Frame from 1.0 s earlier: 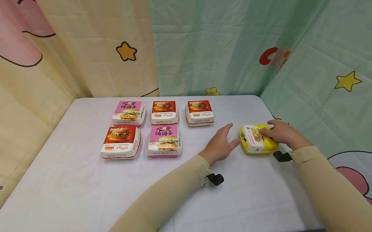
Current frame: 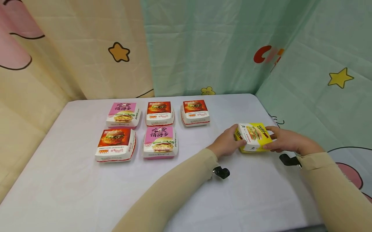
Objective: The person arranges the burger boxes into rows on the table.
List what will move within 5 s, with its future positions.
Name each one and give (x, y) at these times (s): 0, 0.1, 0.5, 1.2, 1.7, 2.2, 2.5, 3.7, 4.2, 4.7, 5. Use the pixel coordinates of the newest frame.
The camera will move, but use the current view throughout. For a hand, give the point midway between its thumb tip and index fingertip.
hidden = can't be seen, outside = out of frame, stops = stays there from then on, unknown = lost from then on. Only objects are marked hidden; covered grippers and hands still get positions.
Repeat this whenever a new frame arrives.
yellow burger box: (253, 137) (253, 137) (250, 138) (245, 133) (242, 131) (243, 131) (242, 131) (242, 131) (241, 131) (239, 134) (237, 136)
left hand: (242, 133) (241, 133) (238, 134) (235, 131) stops
right hand: (265, 138) (265, 139) (264, 139) (259, 132) (251, 131) (249, 133) (249, 133) (248, 131) (247, 132) (245, 135) (242, 136)

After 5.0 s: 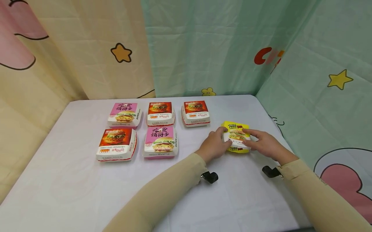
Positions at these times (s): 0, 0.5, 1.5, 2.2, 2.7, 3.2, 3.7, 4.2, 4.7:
yellow burger box: (237, 137) (230, 139) (212, 140) (207, 139) stops
left hand: (229, 136) (223, 139) (205, 139) (199, 138) (196, 137) stops
right hand: (242, 137) (236, 139) (218, 138) (212, 136) (211, 134) stops

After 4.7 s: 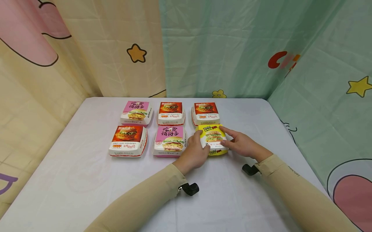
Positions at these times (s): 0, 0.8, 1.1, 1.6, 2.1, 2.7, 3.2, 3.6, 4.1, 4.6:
right hand: (219, 135) (219, 135) (219, 135) (220, 134) (220, 134) (220, 134) (220, 133) (220, 133) (220, 133) (224, 129)

